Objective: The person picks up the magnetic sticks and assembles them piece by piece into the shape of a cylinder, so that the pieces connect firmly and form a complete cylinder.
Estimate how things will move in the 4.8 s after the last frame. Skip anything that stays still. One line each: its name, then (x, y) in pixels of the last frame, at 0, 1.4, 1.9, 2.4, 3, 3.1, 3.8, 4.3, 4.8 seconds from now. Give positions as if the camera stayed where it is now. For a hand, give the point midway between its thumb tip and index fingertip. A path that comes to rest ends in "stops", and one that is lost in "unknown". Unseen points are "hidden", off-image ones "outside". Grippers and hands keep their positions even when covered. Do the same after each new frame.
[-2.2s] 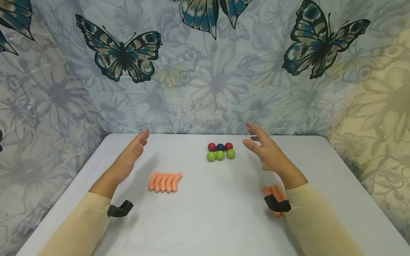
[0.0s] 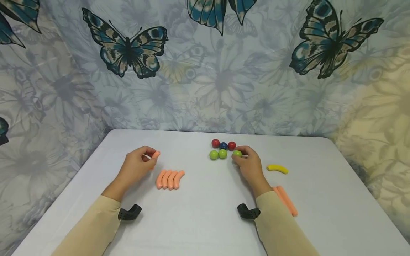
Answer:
green magnetic ball: (237, 154) (229, 175) (225, 177) (224, 178) (236, 177) (237, 178) (235, 190) stops
curved pink magnetic stick: (154, 157) (208, 179) (208, 179) (211, 179) (221, 175) (223, 176) (233, 177) stops
left hand: (163, 156) (217, 180) (219, 180) (219, 177) (204, 158) (200, 155) (192, 140) (208, 135) (224, 152)
right hand: (241, 152) (231, 175) (229, 178) (228, 179) (236, 178) (236, 180) (237, 175) stops

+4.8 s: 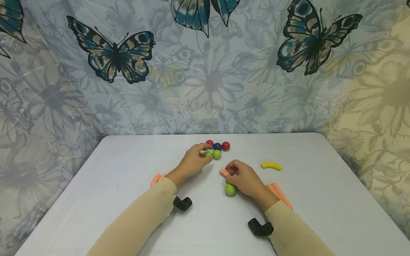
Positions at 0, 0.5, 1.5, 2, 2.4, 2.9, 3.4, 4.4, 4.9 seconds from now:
green magnetic ball: (208, 155) (201, 159) (208, 176) (209, 176) (215, 172) stops
curved pink magnetic stick: (154, 181) (154, 181) (154, 181) (154, 181) (154, 181) (154, 181) (154, 181) (153, 181) (150, 171)
left hand: (217, 152) (210, 159) (216, 177) (216, 176) (209, 163) (178, 145) (160, 153) (164, 171) (163, 167)

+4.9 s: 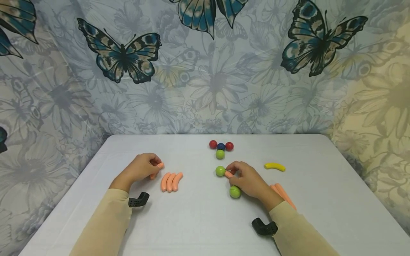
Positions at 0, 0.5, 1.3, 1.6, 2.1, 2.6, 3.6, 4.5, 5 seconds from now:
green magnetic ball: (220, 171) (221, 171) (221, 172) (220, 172) (219, 176) (223, 173) (232, 172) (242, 173) (243, 172)
curved pink magnetic stick: (231, 176) (231, 176) (231, 176) (230, 176) (230, 181) (234, 185) (237, 189) (241, 193) (241, 193)
curved pink magnetic stick: (156, 169) (168, 162) (198, 175) (203, 179) (205, 177) (211, 173) (219, 170) (231, 169) (231, 169)
left hand: (167, 167) (180, 159) (210, 176) (213, 178) (215, 177) (213, 177) (211, 172) (202, 160) (205, 154)
right hand: (234, 176) (234, 176) (234, 177) (234, 177) (231, 179) (233, 175) (236, 173) (241, 172) (242, 172)

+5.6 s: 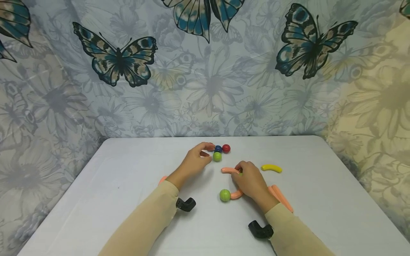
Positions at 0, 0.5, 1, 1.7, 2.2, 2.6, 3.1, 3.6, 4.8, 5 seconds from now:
green magnetic ball: (225, 196) (225, 195) (224, 196) (219, 201) (216, 202) (213, 200) stops
green magnetic ball: (217, 156) (218, 162) (210, 170) (212, 174) stops
curved pink magnetic stick: (238, 194) (238, 195) (236, 195) (233, 198) (230, 200) (229, 198) stops
curved pink magnetic stick: (230, 170) (230, 170) (229, 171) (226, 175) (225, 177) (224, 176) stops
curved pink magnetic stick: (162, 180) (162, 180) (162, 180) (162, 180) (162, 180) (162, 180) (162, 180) (159, 185) (197, 186) (201, 186)
left hand: (218, 152) (225, 161) (220, 171) (219, 175) (212, 164) (184, 151) (171, 169) (169, 181) (204, 183) (207, 183)
right hand: (240, 173) (241, 174) (237, 174) (234, 185) (231, 188) (229, 187) (228, 185) (227, 184) (224, 189) (224, 189)

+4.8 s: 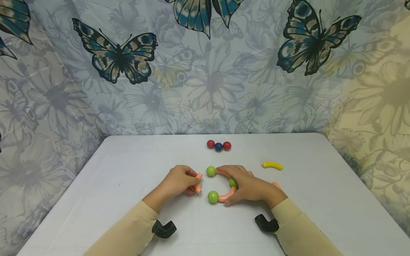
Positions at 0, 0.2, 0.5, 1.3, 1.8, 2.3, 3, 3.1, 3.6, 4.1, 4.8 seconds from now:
green magnetic ball: (213, 197) (213, 197) (213, 197) (211, 195) (214, 191) (225, 190) (226, 192) (226, 192) (224, 193) (221, 192) (219, 193)
green magnetic ball: (233, 183) (233, 183) (233, 183) (232, 183) (225, 170) (221, 167) (217, 170) stops
green magnetic ball: (211, 171) (212, 171) (211, 171) (211, 171) (201, 170) (201, 178) (199, 186) (199, 185) (198, 184) (196, 182) (195, 181)
curved pink magnetic stick: (228, 196) (228, 195) (228, 195) (226, 195) (227, 183) (229, 177) (227, 179) (227, 179) stops
curved pink magnetic stick: (222, 173) (222, 173) (222, 173) (222, 173) (214, 166) (208, 169) (206, 173) (205, 173) stops
curved pink magnetic stick: (198, 183) (202, 183) (204, 183) (205, 184) (203, 184) (210, 192) (210, 198) (210, 197) (208, 196) (205, 196) (203, 195)
straight pink magnetic stick: (284, 197) (284, 197) (284, 197) (284, 197) (284, 197) (284, 197) (284, 197) (284, 197) (284, 197) (287, 191) (281, 178)
left hand: (205, 180) (208, 181) (211, 181) (210, 181) (208, 172) (208, 178) (207, 186) (207, 186) (205, 184) (203, 181) (201, 180)
right hand: (225, 187) (225, 186) (225, 186) (223, 186) (230, 177) (238, 162) (272, 150) (276, 156) (285, 179) (284, 183) (283, 172)

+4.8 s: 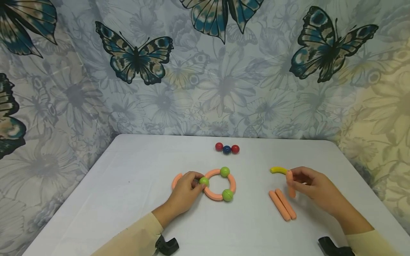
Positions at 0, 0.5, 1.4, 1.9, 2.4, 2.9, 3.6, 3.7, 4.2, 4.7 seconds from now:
straight pink magnetic stick: (291, 184) (262, 184) (211, 168) (205, 170) stops
straight pink magnetic stick: (286, 204) (286, 204) (286, 204) (286, 204) (286, 204) (286, 204) (286, 204) (286, 204) (286, 204) (294, 200)
right hand: (293, 178) (267, 179) (216, 165) (210, 168) (215, 164) (247, 158) (287, 167) (290, 170) (285, 185) (285, 188)

